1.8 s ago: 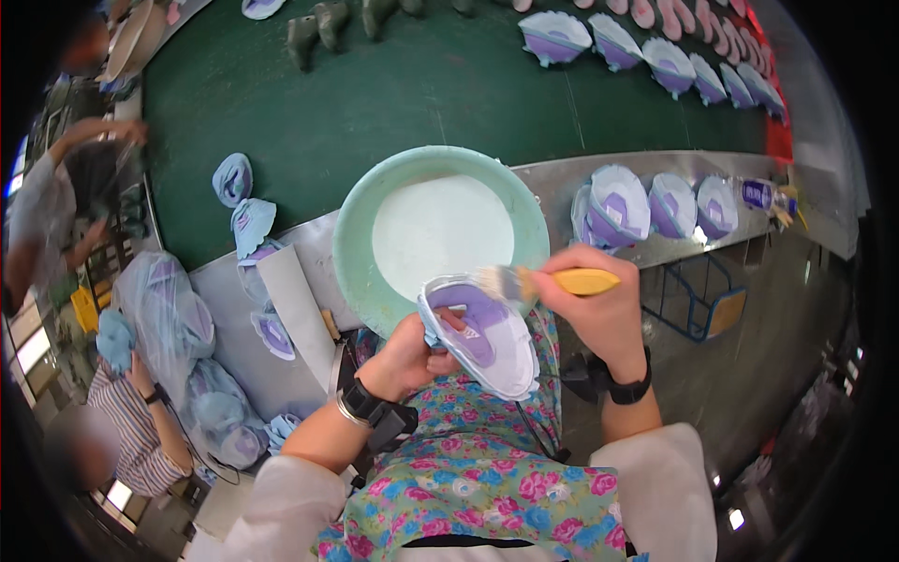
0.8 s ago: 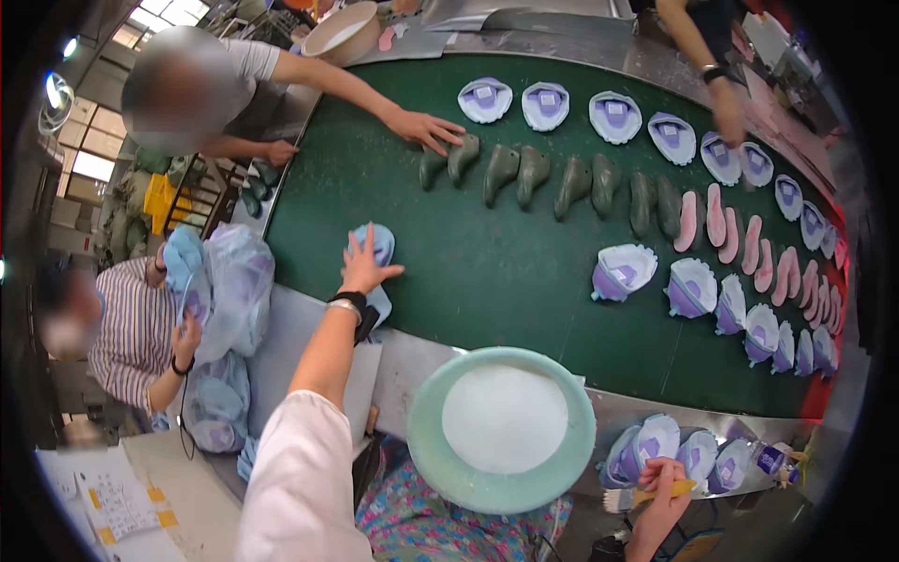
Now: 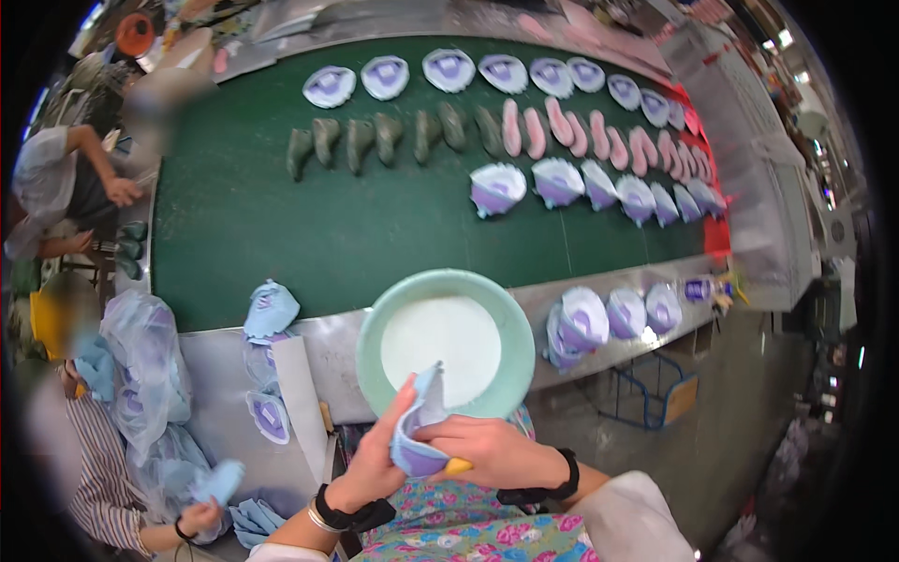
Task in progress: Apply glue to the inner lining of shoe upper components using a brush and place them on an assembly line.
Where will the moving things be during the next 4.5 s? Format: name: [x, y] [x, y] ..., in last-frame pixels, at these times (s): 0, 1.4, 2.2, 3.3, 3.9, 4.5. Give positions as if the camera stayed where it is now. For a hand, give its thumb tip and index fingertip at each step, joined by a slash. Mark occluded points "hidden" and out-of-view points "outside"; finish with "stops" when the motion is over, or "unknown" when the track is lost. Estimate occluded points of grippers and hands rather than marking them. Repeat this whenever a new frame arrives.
yellow-handled glue brush: [452, 465] [503, 413] [543, 369] [563, 345] [493, 425] [514, 364]
purple and blue shoe upper: [419, 426] [430, 391] [473, 414] [491, 191] stops
purple and blue shoe upper: [270, 309] [270, 309] [270, 309] [286, 204] [435, 399] [438, 512]
left hand: [421, 446]/[411, 391] [403, 423]/[391, 382] [439, 390]/[454, 391] [309, 230]/[277, 196] [421, 435]/[410, 360] [424, 512]/[443, 490]
right hand: [440, 475]/[426, 449] [496, 405]/[504, 407] [540, 365]/[545, 365] [558, 309]/[545, 316] [472, 441]/[463, 412] [505, 367]/[505, 355]

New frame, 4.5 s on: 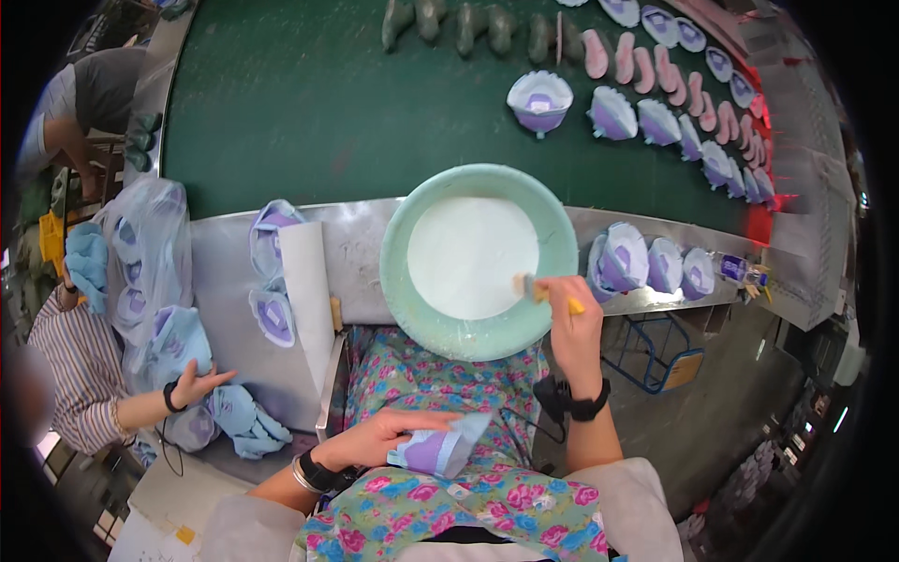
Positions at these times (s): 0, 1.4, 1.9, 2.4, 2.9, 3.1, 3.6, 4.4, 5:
yellow-handled glue brush: [548, 294] [571, 302] [586, 288] [627, 292] [639, 284] [612, 291] [589, 302] [606, 315] [611, 279]
purple and blue shoe upper: [441, 447] [480, 294] [536, 305] [493, 82] [484, 103] stops
purple and blue shoe upper: [274, 233] [274, 233] [274, 233] [274, 233] [280, 243] [304, 180] [321, 162] [324, 160] [288, 230]
purple and blue shoe upper: [272, 316] [272, 316] [272, 316] [272, 316] [272, 316] [272, 316] [273, 302] [245, 174] [245, 174]
left hand: [427, 444]/[450, 422] [412, 295]/[421, 272] [472, 290]/[481, 291] [444, 112]/[441, 102] [276, 265]/[249, 240] [285, 211]/[271, 204] [281, 302]/[276, 291] [303, 157]/[293, 144] [287, 241]/[274, 242]
right hand: [539, 295]/[540, 281] [561, 304]/[567, 300] [585, 287]/[588, 286] [630, 289]/[631, 287] [651, 262]/[638, 287] [623, 261]/[615, 292] [598, 270]/[583, 297] [613, 284]/[599, 309] [607, 235]/[594, 257]

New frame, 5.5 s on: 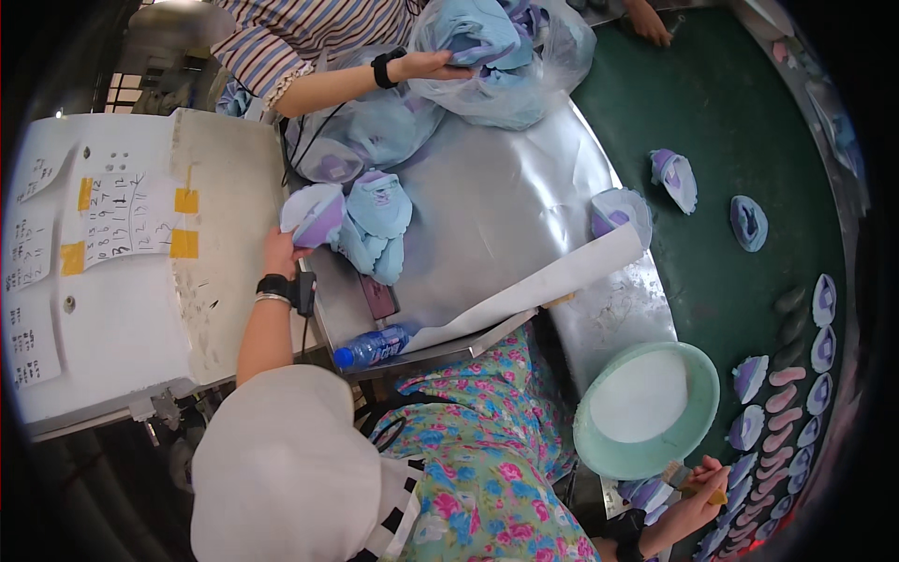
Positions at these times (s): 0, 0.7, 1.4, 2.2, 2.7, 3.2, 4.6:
yellow-handled glue brush: [695, 486] [717, 487] [728, 477] [715, 517] [670, 535] [657, 516] [642, 414]
purple and blue shoe upper: [312, 214] [279, 183] [268, 185] [343, 126] [355, 78] [355, 78] hidden
purple and blue shoe upper: [747, 223] [747, 223] [747, 223] [747, 223] [747, 223] [745, 281] [566, 436]
left hand: [296, 223]/[295, 220] [264, 204]/[264, 198] [256, 205]/[251, 204] [323, 153]/[328, 147] [630, 212]/[632, 206] [726, 287]/[748, 273] [538, 413]/[569, 395]
right hand: [726, 470]/[706, 467] [752, 468]/[731, 467] [764, 456]/[734, 464] [750, 498]/[729, 494] [694, 524]/[677, 520] [671, 506]/[661, 503] [639, 414]/[644, 414]

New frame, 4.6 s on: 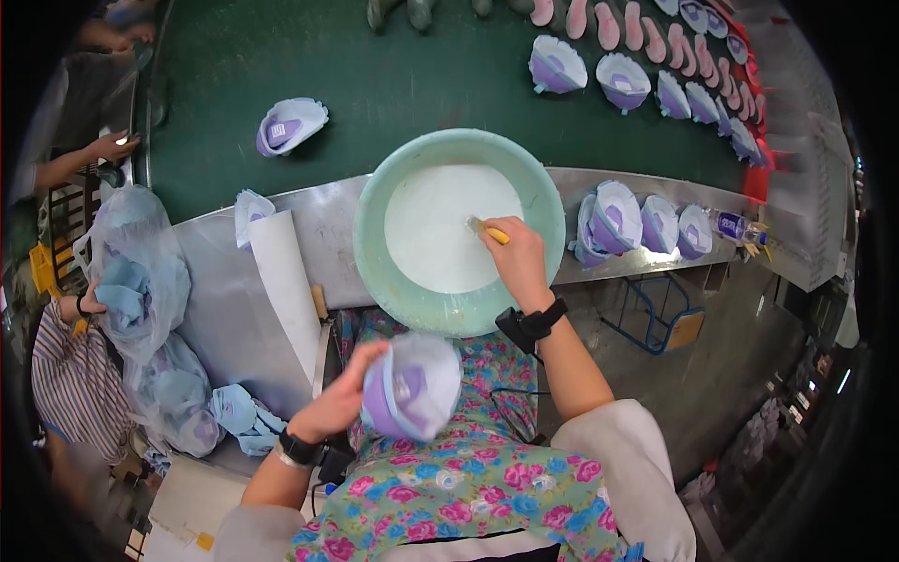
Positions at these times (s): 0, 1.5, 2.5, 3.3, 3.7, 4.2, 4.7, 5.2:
yellow-handled glue brush: [489, 230] [572, 267] [660, 242] [465, 299] [512, 269] [500, 236] [537, 273] [583, 263]
purple and blue shoe upper: [291, 125] [291, 125] [308, 122] [405, 217] [408, 401] [405, 332] [445, 289] [451, 271]
purple and blue shoe upper: [412, 386] [499, 323] [545, 67] stops
left hand: [390, 394]/[394, 347] [480, 289]/[495, 289] [295, 123]/[268, 93] [361, 278]/[352, 203] [396, 403]/[398, 353] [386, 355]/[376, 302] [419, 307]/[411, 256] [406, 274]/[413, 250]
right hand: [486, 235]/[491, 227] [564, 283]/[572, 270] [665, 214]/[659, 225] [423, 302]/[420, 265] [502, 258]/[498, 241] [495, 245]/[501, 232] [529, 268]/[536, 264] [572, 262]/[579, 259]

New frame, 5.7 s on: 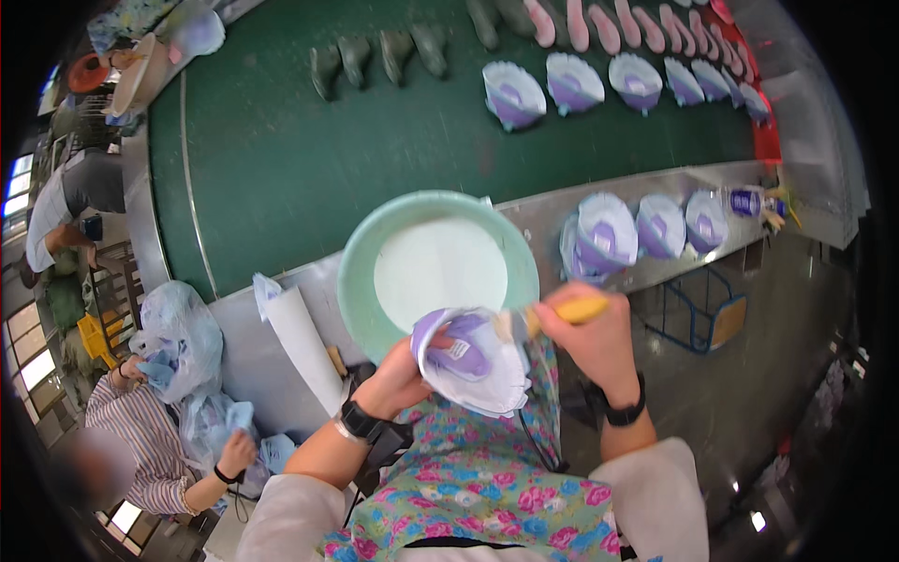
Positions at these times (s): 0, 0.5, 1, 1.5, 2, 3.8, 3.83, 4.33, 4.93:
yellow-handled glue brush: [551, 316] [594, 293] [593, 293] [439, 335] [424, 417] [523, 315] [528, 308] [527, 312] [618, 280]
purple and blue shoe upper: [471, 360] [403, 104] [451, 112] stops
purple and blue shoe upper: [265, 292] [265, 292] [265, 292] [264, 263] [376, 363] [419, 329] [421, 328] [474, 364] [403, 112]
left hand: [443, 326]/[458, 323] [381, 129]/[379, 111] [269, 297]/[253, 296] [253, 269]/[249, 273] [364, 402]/[367, 346] [392, 334]/[384, 302] [392, 332]/[389, 306] [455, 352]/[461, 361] [396, 137]/[387, 122]
right hand: [544, 312]/[551, 312] [593, 280]/[596, 286] [596, 264]/[589, 292] [416, 326]/[405, 313] [403, 418]/[396, 393] [515, 318]/[522, 312] [520, 314]/[527, 308] [518, 316]/[523, 311] [620, 269]/[622, 274]

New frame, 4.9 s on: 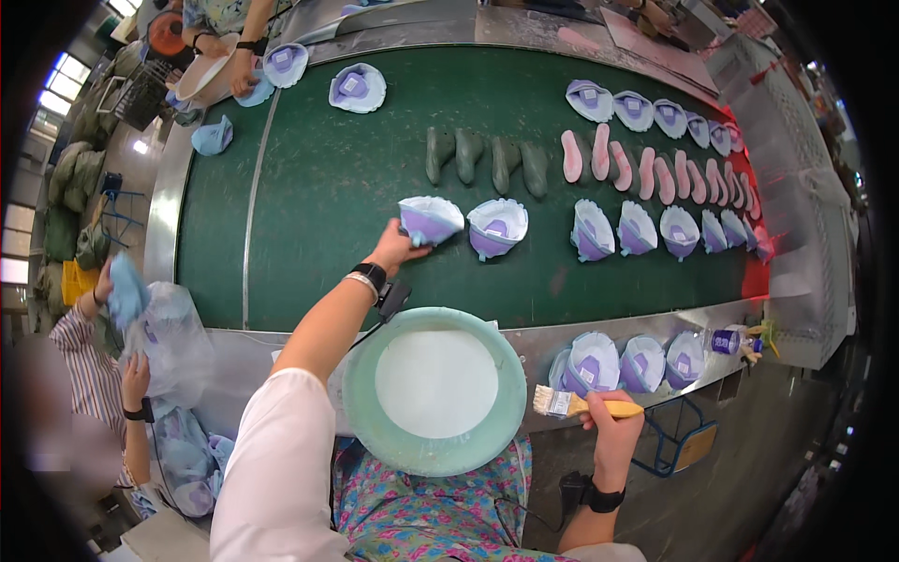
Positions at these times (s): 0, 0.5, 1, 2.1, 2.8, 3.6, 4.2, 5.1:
yellow-handled glue brush: [587, 405] [554, 417] [399, 434] [395, 463] [367, 496] [297, 514] [456, 389] [462, 437]
pile of light blue shoe uppers: [231, 478] [231, 478] [231, 478] [239, 422] [238, 390] [229, 391] stops
purple and blue shoe upper: hidden hidden hidden hidden hidden [280, 464] [333, 538] [378, 433]
left hand: [416, 238]/[411, 221] [276, 366]/[278, 352] [247, 527]/[235, 523] [271, 444]/[238, 435] [240, 411]/[238, 404] [302, 493]/[265, 427] [312, 558]/[338, 524] [348, 443]/[355, 409]
right hand: [591, 396]/[592, 400] [593, 404]/[575, 415] [384, 413]/[418, 433] [374, 439]/[404, 455] [352, 475]/[372, 485] [288, 524]/[280, 501] [450, 393]/[459, 383] [455, 433]/[463, 430]

